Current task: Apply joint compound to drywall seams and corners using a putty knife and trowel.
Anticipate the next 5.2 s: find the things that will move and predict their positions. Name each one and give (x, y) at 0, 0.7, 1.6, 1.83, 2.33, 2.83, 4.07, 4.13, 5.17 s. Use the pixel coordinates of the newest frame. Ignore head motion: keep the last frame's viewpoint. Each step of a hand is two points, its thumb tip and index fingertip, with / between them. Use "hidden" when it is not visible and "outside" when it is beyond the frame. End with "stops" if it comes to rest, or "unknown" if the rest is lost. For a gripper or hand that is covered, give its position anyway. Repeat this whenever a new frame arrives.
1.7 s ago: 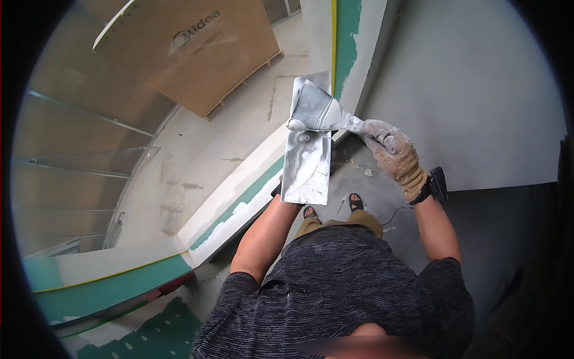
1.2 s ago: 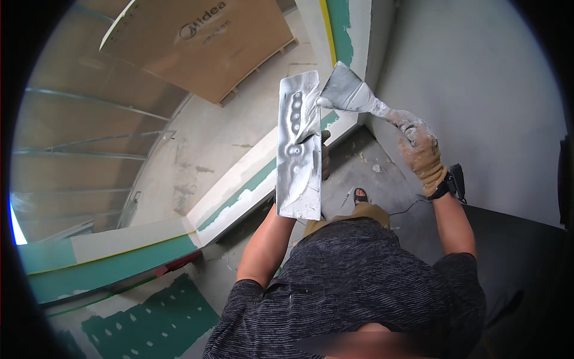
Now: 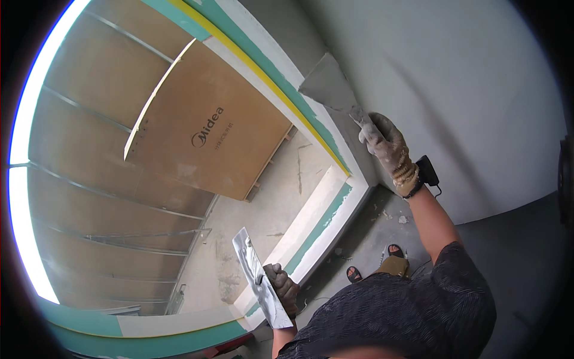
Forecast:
wide-blade metal putty knife: (339, 96) hidden (347, 111) (350, 119) (359, 140) (366, 164) (378, 215) (382, 216) (366, 218)
rectangular steel plastering trowel: (260, 280) (259, 285) (265, 264) (271, 257) (293, 243) (313, 249) (332, 266) (336, 260) (283, 247)
left hand: (263, 275)/(277, 269) (264, 280)/(275, 275) (268, 260)/(282, 256) (274, 255)/(288, 251) (298, 242)/(306, 244) (314, 246)/(323, 253) (340, 272)/(345, 275) (342, 264)/(349, 267) (287, 243)/(305, 245)
right hand: (368, 124)/(360, 119) (320, 36)/(324, 43) (357, 129)/(362, 127) (359, 135)/(363, 134) (366, 153)/(366, 148) (371, 174)/(373, 174) (388, 220)/(384, 226) (390, 223)/(381, 231) (370, 241)/(379, 236)

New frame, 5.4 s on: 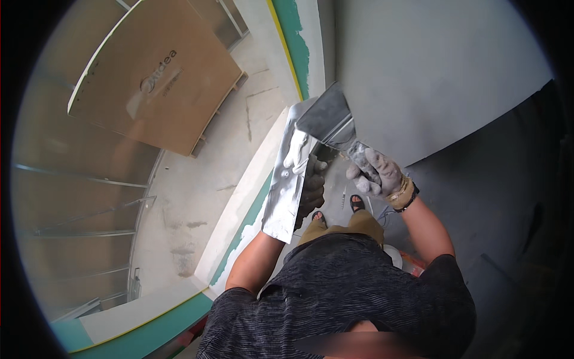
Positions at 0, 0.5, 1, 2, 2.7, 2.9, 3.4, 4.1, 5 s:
wide-blade metal putty knife: (338, 131) (366, 126) (367, 147) (366, 162) (388, 137) (378, 122) (308, 144) (316, 153) (308, 156)
rectangular steel plastering trowel: (290, 172) (304, 150) (264, 113) (243, 145) (320, 189) (301, 181) (325, 152) (315, 127) hidden
left hand: (302, 162)/(319, 169) (308, 141)/(321, 148) (293, 123)/(280, 103) (280, 155)/(261, 147) (312, 193)/(306, 191) (297, 187)/(279, 172) (324, 166)/(329, 168) (325, 178)/(331, 175) (318, 174)/(324, 172)
right hand: (373, 147)/(352, 174) (385, 138)/(376, 148) (405, 153)/(392, 171) (403, 162)/(393, 182) (421, 147)/(406, 163) (411, 136)/(390, 154) (335, 163)/(326, 173) (325, 173)/(326, 162) unknown

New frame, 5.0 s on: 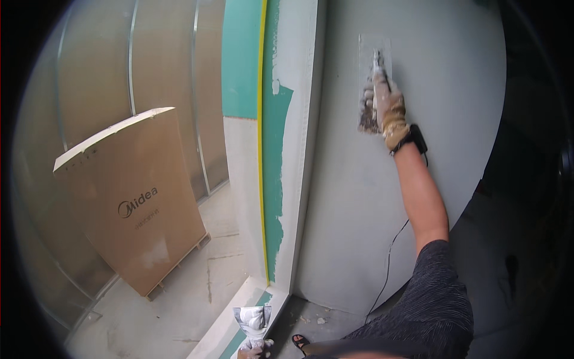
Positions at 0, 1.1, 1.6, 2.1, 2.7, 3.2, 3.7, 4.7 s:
wide-blade metal putty knife: (255, 328) (244, 289) (239, 307) (233, 312) (235, 318) (245, 319) (254, 322) (267, 326)
rectangular steel plastering trowel: (375, 83) (343, 41) (341, 81) (335, 141) (323, 201) (315, 235) (309, 258) (312, 298)
left hand: (265, 344)/(273, 342) (249, 306)/(258, 306) (244, 321)/(250, 327) (239, 328)/(244, 333) (239, 330)/(243, 336) (250, 326)/(252, 334) (257, 327)/(258, 333) (270, 327)/(270, 333)
right hand: (380, 70)/(370, 81) (333, 6)/(333, 19) (333, 61)/(336, 67) (325, 139)/(332, 137) (313, 208)/(319, 207) (307, 246)/(309, 241) (302, 269)/(308, 265) (305, 304)/(311, 301)

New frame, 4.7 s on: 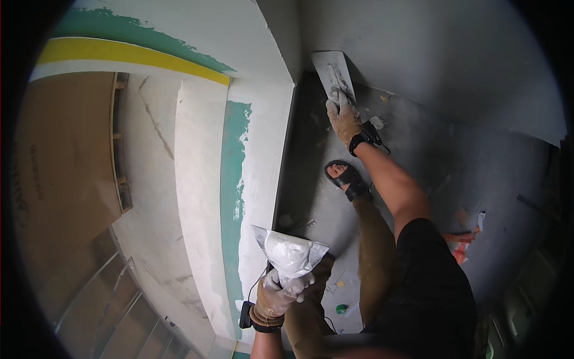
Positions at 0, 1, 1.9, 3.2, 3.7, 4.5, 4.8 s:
rectangular steel plastering trowel: (336, 83) hidden hidden hidden hidden (505, 260) (540, 287)

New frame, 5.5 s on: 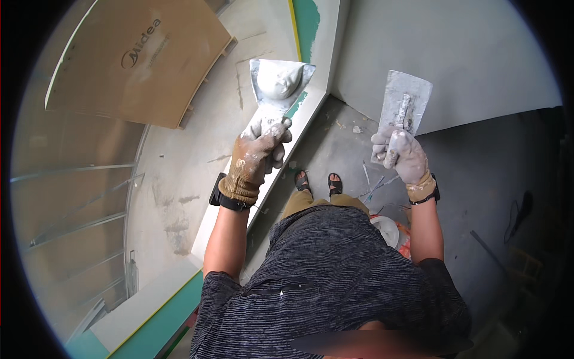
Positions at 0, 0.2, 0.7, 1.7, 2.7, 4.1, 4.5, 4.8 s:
wide-blade metal putty knife: (277, 93) (294, 81) (289, 140) (314, 320) (296, 331) (273, 306) (269, 305) (285, 301)
rectangular steel plastering trowel: (401, 117) (363, 136) (364, 152) (369, 138) (383, 122) (463, 90) (532, 263) (401, 309)
left hand: (280, 125)/(286, 126) (291, 118)/(295, 117) (254, 146)/(270, 129) (314, 324)/(314, 324) (292, 343)/(286, 342) (278, 319)/(278, 317) (272, 318)/(271, 314) (283, 315)/(281, 311)
right hand: (410, 133)/(386, 127) (354, 170)/(355, 144) (353, 157)/(352, 135) (359, 146)/(365, 137) (365, 133)/(365, 130) (445, 118)/(446, 102) (508, 277)/(515, 248) (401, 305)/(404, 304)

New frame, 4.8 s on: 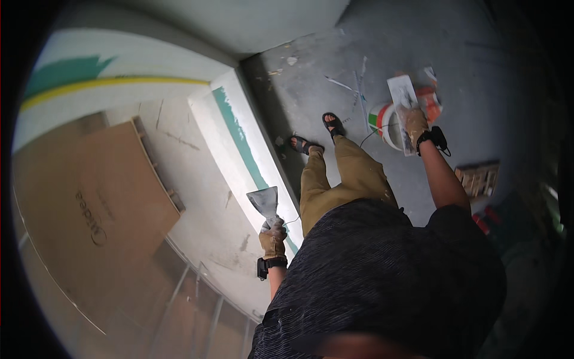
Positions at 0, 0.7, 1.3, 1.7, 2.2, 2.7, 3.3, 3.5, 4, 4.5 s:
wide-blade metal putty knife: (267, 206) (368, 104) (411, 119) (417, 118) (433, 134) (438, 134) (159, 218) (205, 291) (179, 218) (74, 190)
rectangular steel plastering trowel: (406, 114) (422, 220) (411, 221) (404, 225) (451, 181) (442, 164) (377, 109) outside (196, 88) (290, 29)
left hand: (280, 219)/(279, 218) (367, 122)/(355, 117) (412, 127)/(411, 129) (419, 128)/(416, 132) (426, 145)/(420, 144) (387, 133)/(428, 111) (188, 250)/(184, 232) (235, 338)/(255, 290) (220, 298)/(255, 265) (114, 254)/(151, 204)
right hand: (396, 111)/(403, 108) (429, 217)/(424, 225) (417, 224)/(411, 225) (408, 228)/(403, 229) (458, 186)/(451, 177) (453, 149)/(444, 128) (378, 110)/(296, 102) (281, 66)/outside (237, 36)/(189, 41) (292, 5)/(282, 25)

